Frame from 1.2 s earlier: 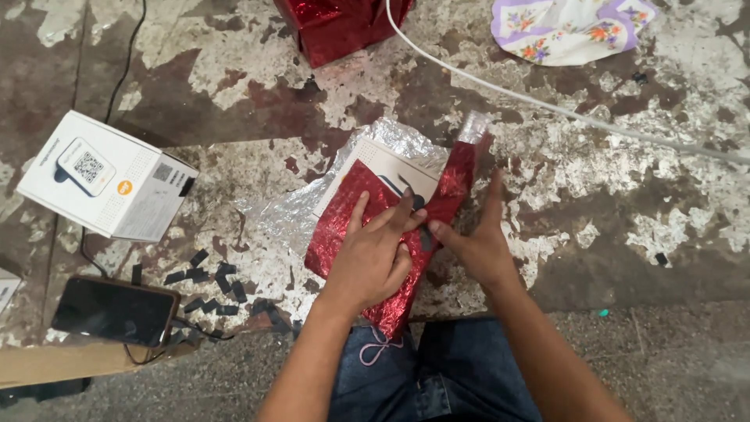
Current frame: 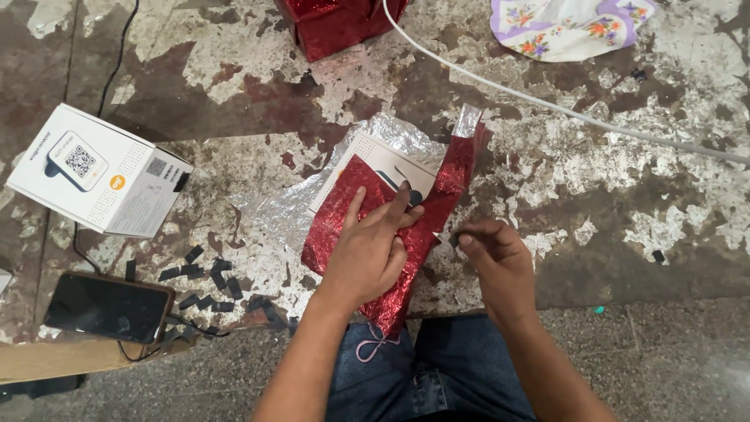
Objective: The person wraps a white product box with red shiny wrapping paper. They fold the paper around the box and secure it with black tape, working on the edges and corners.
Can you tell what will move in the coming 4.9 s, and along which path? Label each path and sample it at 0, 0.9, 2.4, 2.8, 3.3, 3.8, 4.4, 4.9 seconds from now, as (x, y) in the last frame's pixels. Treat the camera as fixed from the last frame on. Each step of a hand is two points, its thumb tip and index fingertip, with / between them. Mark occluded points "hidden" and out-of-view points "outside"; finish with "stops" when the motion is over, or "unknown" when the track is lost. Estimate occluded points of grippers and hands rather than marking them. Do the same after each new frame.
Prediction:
piece of black tape: (455, 239) (429, 232) (435, 229) (435, 231) (435, 231) (438, 228) (435, 228) (433, 232)
left hand: (395, 244)/(402, 180) (397, 244)/(405, 184) (396, 242)/(404, 182) (401, 243)/(406, 185) (411, 240)/(406, 182) (410, 242)/(406, 184) (405, 241)/(405, 182) (400, 239)/(402, 179)
right hand: (466, 240)/(468, 229) (434, 238)/(441, 232) (452, 237)/(452, 222) (418, 278)/(427, 240) (468, 281)/(448, 228) (426, 275)/(426, 230) (425, 286)/(425, 235) (446, 229)/(436, 203)

